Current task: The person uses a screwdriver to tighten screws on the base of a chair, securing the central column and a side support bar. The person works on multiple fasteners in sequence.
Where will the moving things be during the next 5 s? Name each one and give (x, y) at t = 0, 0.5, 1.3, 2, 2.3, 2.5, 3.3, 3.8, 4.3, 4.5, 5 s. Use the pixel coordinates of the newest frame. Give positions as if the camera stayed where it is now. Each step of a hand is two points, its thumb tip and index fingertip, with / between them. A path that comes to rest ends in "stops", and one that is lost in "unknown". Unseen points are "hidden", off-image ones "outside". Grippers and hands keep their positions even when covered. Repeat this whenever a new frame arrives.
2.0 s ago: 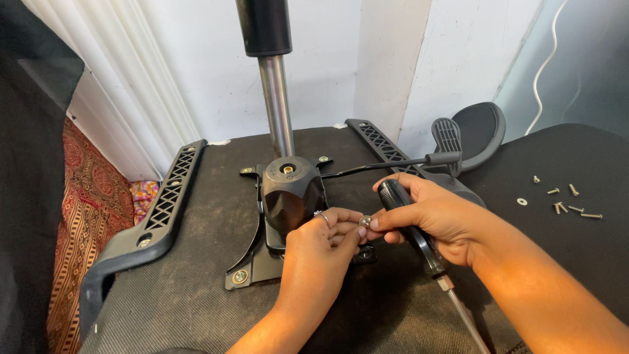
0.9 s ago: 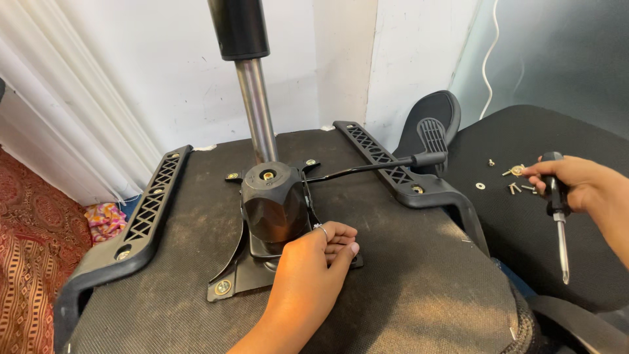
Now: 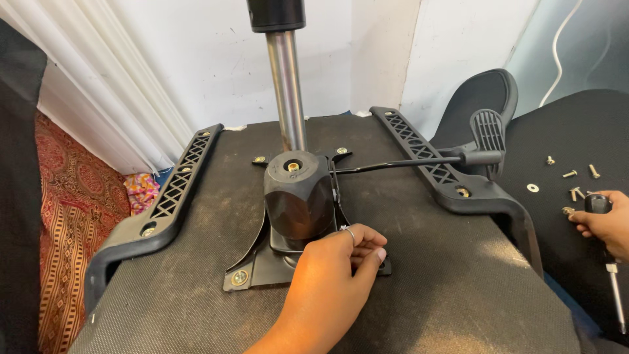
black-handled screwdriver: (607, 256) (607, 260) (600, 149) (528, 103) (523, 101) (522, 95) (482, 83) (496, 85) (436, 148) (425, 153) (406, 149)
short bolt with washer: (568, 210) (595, 218) stops
left hand: (382, 254)/(383, 250) (380, 254)/(382, 250) (372, 251)/(380, 250) (378, 248)/(383, 243) (380, 242)/(385, 239) (381, 241)/(384, 232) (405, 261)/(401, 247) (365, 217)/(375, 212) (380, 240)/(380, 227) (376, 248)/(382, 230) (385, 249)/(382, 229)
right hand: (572, 212)/(596, 197) (579, 215)/(598, 203) (611, 84)/outside (543, 55)/(589, 18) (541, 51)/(588, 10) (539, 49)/(586, 3) (473, 48)/outside (545, 12)/outside (456, 66)/(488, 20) (433, 83)/(461, 41) (400, 89)/(424, 35)

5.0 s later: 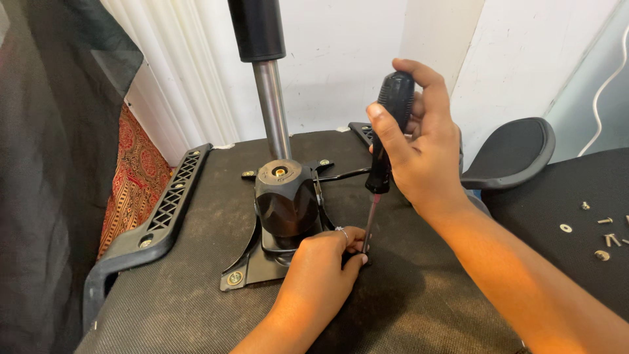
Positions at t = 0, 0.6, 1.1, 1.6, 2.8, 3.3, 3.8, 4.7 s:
black-handled screwdriver: (381, 165) (374, 164) (374, 164) (377, 162) (444, 193) (459, 197) (459, 188) (445, 186)
left hand: (365, 257)/(365, 239) (367, 258)/(363, 245) (367, 256)/(361, 243) (369, 257)/(364, 241) (324, 207)/(259, 170) (322, 208)/(271, 180) (322, 212)/(272, 182) (394, 112)/(392, 92)
right hand: (375, 113)/(399, 69) (382, 107)/(388, 55) (361, 104)/(374, 76) (356, 117)/(379, 74) (452, 133)/(467, 132) (459, 141)/(462, 143) (463, 138)/(478, 128) (464, 140)/(483, 133)

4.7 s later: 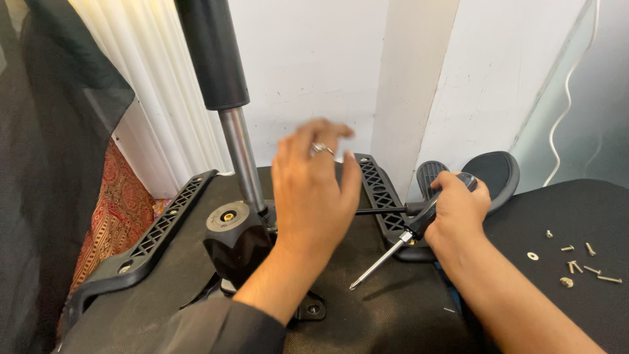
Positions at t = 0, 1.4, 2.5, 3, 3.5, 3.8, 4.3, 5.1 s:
black-handled screwdriver: (418, 226) (433, 248) (414, 106) (382, 104) (380, 102) (383, 101) (369, 103) (374, 104)
black office chair with metal column: (258, 254) (261, 247) (259, 236) stops
left hand: (349, 158)/(346, 139) (300, 97)/(289, 83) (373, 166)/(371, 150) (382, 202)/(376, 175) (383, 202)/(378, 176) (386, 200)/(378, 176) (385, 204)/(378, 178) (384, 207)/(378, 179)
right hand: (435, 181)/(454, 174) (448, 187)/(467, 178) (421, 58)/(434, 48) (380, 67)/(391, 59) (375, 68)/(386, 60) (377, 68)/(389, 59) (360, 76)/(360, 56) (367, 79)/(365, 62)

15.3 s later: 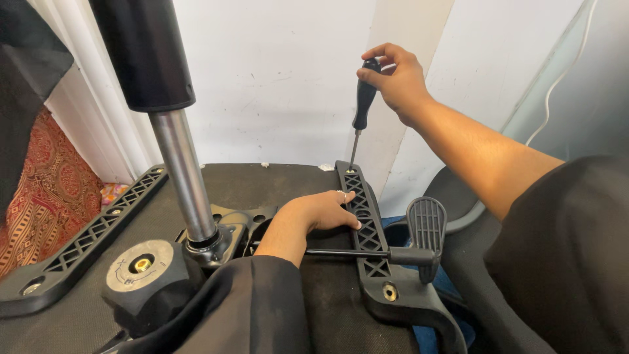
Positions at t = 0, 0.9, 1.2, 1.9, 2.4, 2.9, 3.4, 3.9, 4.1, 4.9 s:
right hand: (361, 75)/(363, 60) (375, 81)/(375, 64) (362, 82)/(370, 67) (357, 82)/(361, 69) (358, 76)/(357, 65) (369, 78)/(360, 61) (359, 77)/(358, 65) stops

